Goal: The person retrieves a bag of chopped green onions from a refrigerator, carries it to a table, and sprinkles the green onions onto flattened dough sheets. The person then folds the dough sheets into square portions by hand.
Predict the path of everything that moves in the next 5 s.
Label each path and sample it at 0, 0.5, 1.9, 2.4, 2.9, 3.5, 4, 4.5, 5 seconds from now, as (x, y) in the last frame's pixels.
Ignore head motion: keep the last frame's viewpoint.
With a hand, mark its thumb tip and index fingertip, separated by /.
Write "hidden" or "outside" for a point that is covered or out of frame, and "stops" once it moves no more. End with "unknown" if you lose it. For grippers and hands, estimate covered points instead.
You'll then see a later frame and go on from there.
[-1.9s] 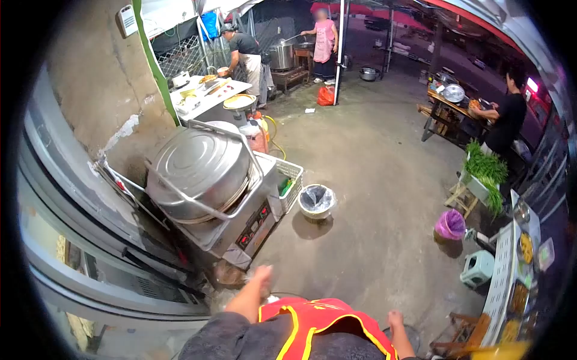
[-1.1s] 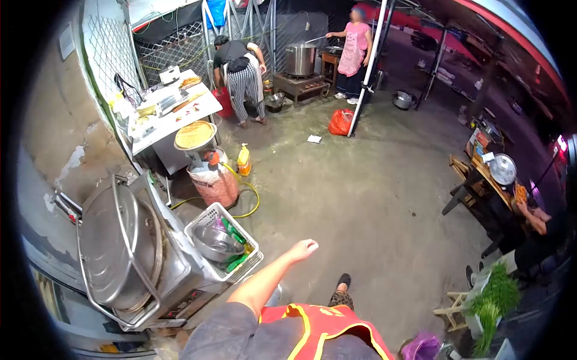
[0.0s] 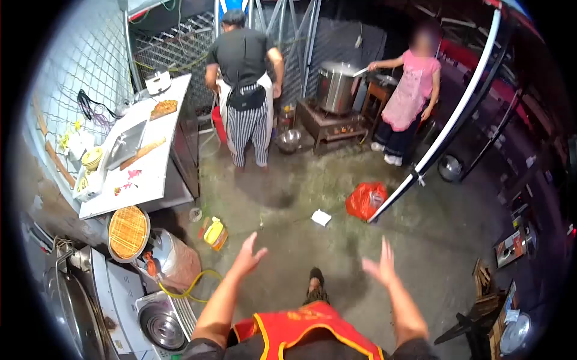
stainless steel refrigerator door: (186, 162) (186, 162) (186, 162) (186, 162) (186, 162) (183, 163) (204, 160) (212, 187) (213, 184)
left hand: (265, 253)/(254, 237) (239, 281)/(228, 284) (320, 160)/(313, 164) (262, 158)/(257, 163) (214, 137)/(208, 143) (183, 122)/(183, 129) (221, 123)/(212, 128) (237, 149)/(227, 160) (240, 145)/(235, 153)
right hand: (364, 269)/(386, 245) (354, 144)/(352, 132) (371, 117)/(369, 106) (360, 166)/(358, 166) (302, 128)/(302, 129) (267, 114)/(267, 115) (218, 118)/(215, 118) (190, 129)/(190, 126) (184, 128)/(183, 126)

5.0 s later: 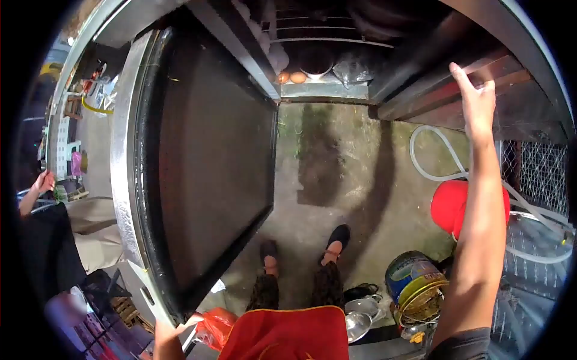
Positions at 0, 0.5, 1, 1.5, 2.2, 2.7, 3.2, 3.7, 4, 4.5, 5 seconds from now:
clear plastic bag of chopped green onions: hidden hidden (448, 39) (448, 39) (448, 39) (429, 29) (427, 33) (491, 127) (410, 231) (186, 290) (164, 313)
stainless steel refrigerator door: (206, 171) (279, 160) (350, 77) (315, 93) (307, 72) stops
stainless steel refrigerator door: (455, 97) (497, 168) (498, 185) (495, 191) (499, 186) (501, 171) (508, 169) (525, 181) (515, 173) (500, 113) hidden
left hand: (197, 309)/(178, 285) (365, 299)/(341, 264) (479, 93)/(446, 36) (454, 161)/(449, 106) (496, 110)/(481, 76) outside outside (521, 128)/(513, 127) (435, 241)/(423, 238) (167, 335)/(168, 326) (150, 327)/(154, 325)
right hand: (452, 72)/(469, 77) (490, 248)/(489, 238) (501, 251)/(517, 235) (502, 253)/(512, 244) (510, 251)/(500, 241) (503, 247)/(505, 237) (503, 245)/(504, 234) (510, 253)/(512, 238) (484, 240)/(500, 219) (450, 186)/(462, 145) (279, 281)/(290, 270)

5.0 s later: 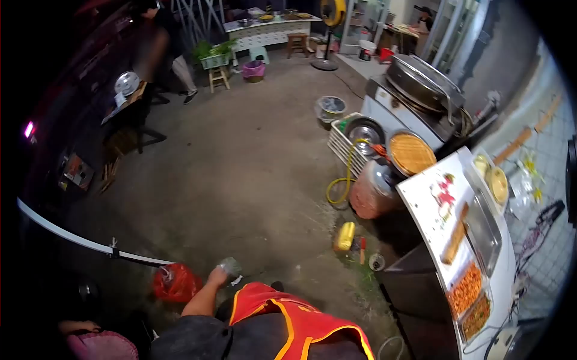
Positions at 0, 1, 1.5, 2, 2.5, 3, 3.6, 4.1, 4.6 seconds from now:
clear plastic bag of chopped green onions: (230, 268) (217, 169) (270, 63) (299, 43) (314, 34) (335, 32) (358, 41) (378, 47) (399, 44)
left hand: (227, 271)/(225, 270) (210, 153)/(211, 158) (266, 57)/(265, 59) (300, 30)/(300, 33) (312, 23)/(311, 23) (331, 22)/(332, 23) (356, 30)/(357, 31) (376, 37)/(377, 38) (396, 35)/(397, 35)
right hand: (358, 335)/(361, 334) (316, 120)/(318, 121) (322, 93)/(324, 95) (299, 31)/(300, 30) (317, 24)/(317, 24) (342, 25)/(341, 26) (365, 33)/(365, 34) (386, 42)/(387, 42) (407, 39)/(406, 39)

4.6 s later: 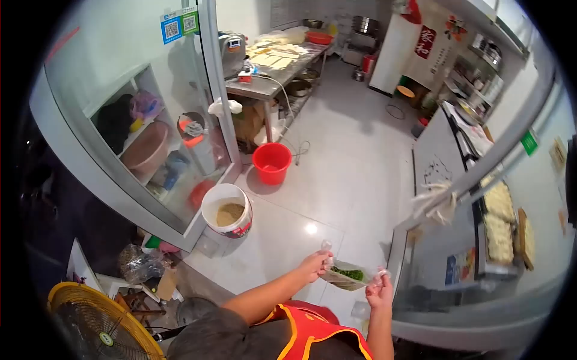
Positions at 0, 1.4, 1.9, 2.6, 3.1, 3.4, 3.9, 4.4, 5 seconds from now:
clear plastic bag of chopped green onions: (347, 275) (291, 69) (297, 60) (289, 53) (279, 53) (279, 51) (277, 51) (278, 52) (276, 58)
left hand: (327, 254)/(330, 255) (283, 59)/(281, 58) (295, 61)/(293, 61) (288, 58)/(284, 56) (254, 68)/(243, 71) (251, 69)/(238, 71) (268, 76)/(264, 78) (258, 75)/(257, 77) (277, 88)/(276, 90)
right hand: (384, 274)/(380, 270) (302, 54)/(303, 55) (296, 42)/(296, 42) (286, 35)/(283, 36) (278, 34)/(277, 35) (277, 32)/(277, 33) (275, 32)/(275, 33) (276, 33)/(277, 33) (274, 36)/(271, 39)

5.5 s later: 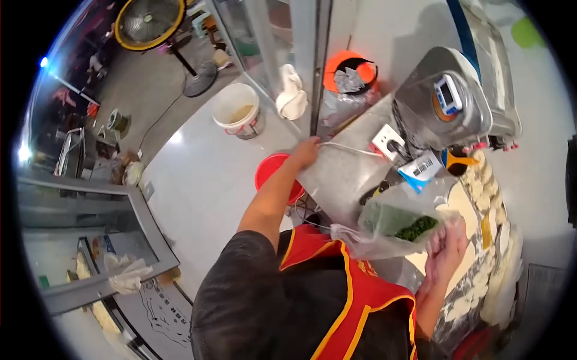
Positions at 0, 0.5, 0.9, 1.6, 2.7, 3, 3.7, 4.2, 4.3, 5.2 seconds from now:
clear plastic bag of chopped green onions: (398, 225) (363, 179) (356, 173) (354, 168) (363, 178) stops
handful of chopped green onions: hidden hidden hidden (381, 168) (467, 213) (466, 208) (451, 230) (429, 257) (428, 259) (466, 269)
left hand: (318, 145)/(317, 141) (328, 199)/(326, 180) (318, 165)/(325, 160) (330, 175)/(330, 159) (413, 224)/(417, 215) (411, 219)/(416, 209) (411, 220)/(416, 210) stops
right hand: (449, 223)/(452, 216) (417, 161)/(415, 160) (388, 178)/(387, 167) (363, 169)/(362, 164) (466, 211)/(466, 209) (467, 211)/(470, 206) (452, 231)/(454, 226) (429, 258)/(432, 253) (429, 260)/(433, 254) (465, 271)/(472, 264)

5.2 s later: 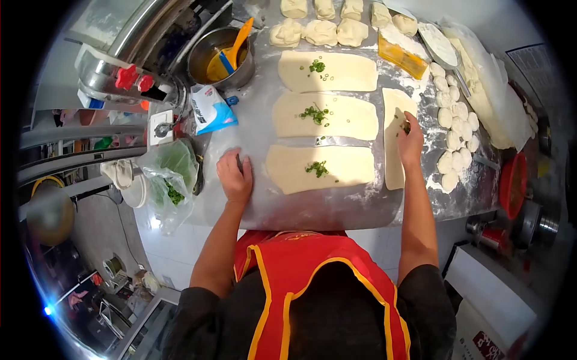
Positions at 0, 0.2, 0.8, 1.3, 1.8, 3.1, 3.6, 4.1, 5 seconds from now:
right hand: (404, 130)/(406, 115) (409, 139)/(408, 123) (311, 191)/(317, 167) (325, 189)/(330, 167) (316, 143)/(324, 139) (297, 134)/(304, 115) (332, 133)/(342, 114) (305, 81)/(316, 65) (322, 85)/(328, 65)

